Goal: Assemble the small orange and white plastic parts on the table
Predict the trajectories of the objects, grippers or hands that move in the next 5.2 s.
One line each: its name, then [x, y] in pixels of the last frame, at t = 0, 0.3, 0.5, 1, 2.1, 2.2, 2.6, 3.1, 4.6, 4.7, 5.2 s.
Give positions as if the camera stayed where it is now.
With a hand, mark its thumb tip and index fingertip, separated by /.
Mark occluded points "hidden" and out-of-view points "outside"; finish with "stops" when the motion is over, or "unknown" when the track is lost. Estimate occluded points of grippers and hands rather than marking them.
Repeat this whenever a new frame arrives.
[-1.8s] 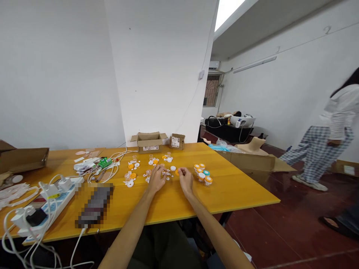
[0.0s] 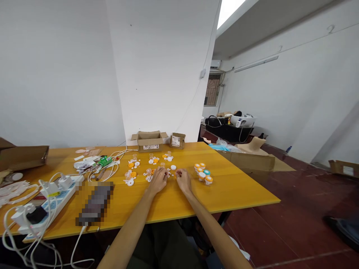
left hand: [165, 176]/[168, 179] [165, 176]/[168, 178] [164, 173]/[167, 176] [166, 172]/[168, 174] [161, 174]/[166, 176] [161, 175]/[166, 175] [159, 173]/[166, 171] [158, 168]/[164, 165] stops
right hand: [176, 174]/[174, 174] [175, 174]/[173, 174] [171, 173]/[169, 172] [168, 175]/[165, 173] [171, 178]/[167, 176] [173, 176]/[168, 174] [175, 170]/[170, 166] [168, 167]/[165, 165] [161, 172]/[161, 171] [161, 171]/[162, 172] [169, 168]/[169, 169]

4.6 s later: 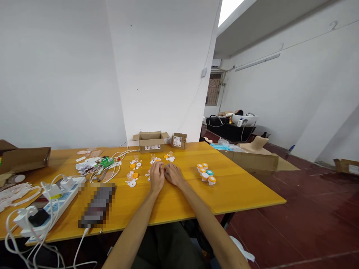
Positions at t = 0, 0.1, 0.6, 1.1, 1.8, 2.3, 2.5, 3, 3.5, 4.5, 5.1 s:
left hand: [160, 166]/[165, 165] [160, 167]/[164, 165] [160, 167]/[165, 166] [163, 168]/[167, 168] [165, 169]/[169, 169] [165, 170]/[169, 170] [165, 170]/[169, 171] [164, 171]/[168, 172] [163, 173]/[168, 172] [166, 172]/[170, 171] [167, 172]/[171, 172]
right hand: [163, 172]/[163, 172] [163, 172]/[164, 172] [171, 169]/[171, 170] [178, 164]/[178, 165] [167, 172]/[172, 172] [176, 165]/[177, 165] [178, 161]/[178, 161] [180, 156]/[179, 156] [180, 154]/[178, 155] [184, 163]/[185, 161] [187, 159]/[185, 161]

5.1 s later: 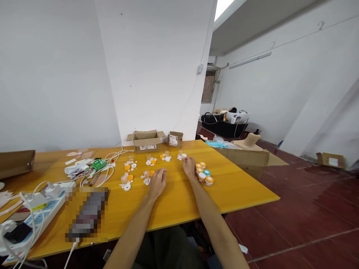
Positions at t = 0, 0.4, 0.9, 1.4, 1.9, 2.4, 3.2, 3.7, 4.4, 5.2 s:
orange and white capsule top: [200, 170] [200, 170] [200, 170] [200, 170] [200, 170] [200, 170] hidden hidden [177, 182] [176, 182]
left hand: [163, 173]/[168, 172] [163, 173]/[168, 172] [164, 173]/[169, 173] [164, 173]/[168, 173] [164, 175]/[169, 173] [165, 178]/[171, 177] [166, 179]/[173, 178] [167, 179]/[173, 178] [173, 178]/[174, 176] [177, 185]/[176, 183]
right hand: [183, 158]/[181, 160] [184, 159]/[182, 162] [177, 169]/[178, 169] [175, 168]/[179, 164] [176, 168]/[177, 166] [178, 181]/[176, 180] [192, 178]/[189, 171] [192, 178]/[188, 173] [178, 186]/[172, 180] [176, 188]/[174, 183]

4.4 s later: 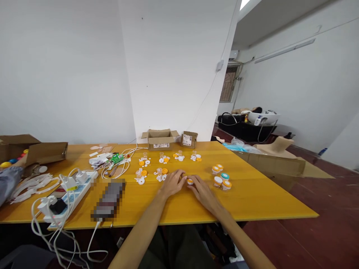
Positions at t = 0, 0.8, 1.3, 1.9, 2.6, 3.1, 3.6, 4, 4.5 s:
left hand: [186, 177]/[186, 176] [189, 185]/[189, 182] [188, 186]/[187, 182] [187, 184]/[187, 183] [188, 179]/[186, 183] [188, 183]/[187, 183] stops

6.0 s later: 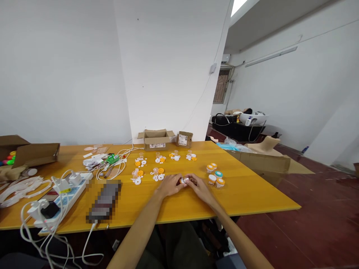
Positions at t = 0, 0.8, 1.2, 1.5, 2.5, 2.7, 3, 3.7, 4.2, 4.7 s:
orange and white capsule top: [182, 180] [177, 172] [176, 172] [176, 172] [176, 172] [176, 172] [175, 171] [171, 169] stops
small clear plastic cup: [187, 180] [181, 173] [180, 172] [180, 172] [181, 172] [181, 171] [180, 171] [184, 167] hidden hidden
left hand: [185, 184]/[183, 181] [174, 175]/[176, 173] [174, 176]/[175, 173] [175, 176]/[175, 173] [176, 176]/[176, 173] [175, 175]/[175, 173] [175, 175]/[175, 172] [172, 172]/[171, 168] [172, 172]/[170, 167] [170, 170]/[170, 167]
right hand: [184, 179]/[183, 179] [176, 173]/[175, 171] [176, 173]/[175, 170] [175, 173]/[176, 171] [176, 172]/[176, 172] [176, 173]/[175, 169] [177, 171]/[176, 169] [181, 166]/[181, 164] [173, 168]/[169, 162] [170, 167]/[167, 167]

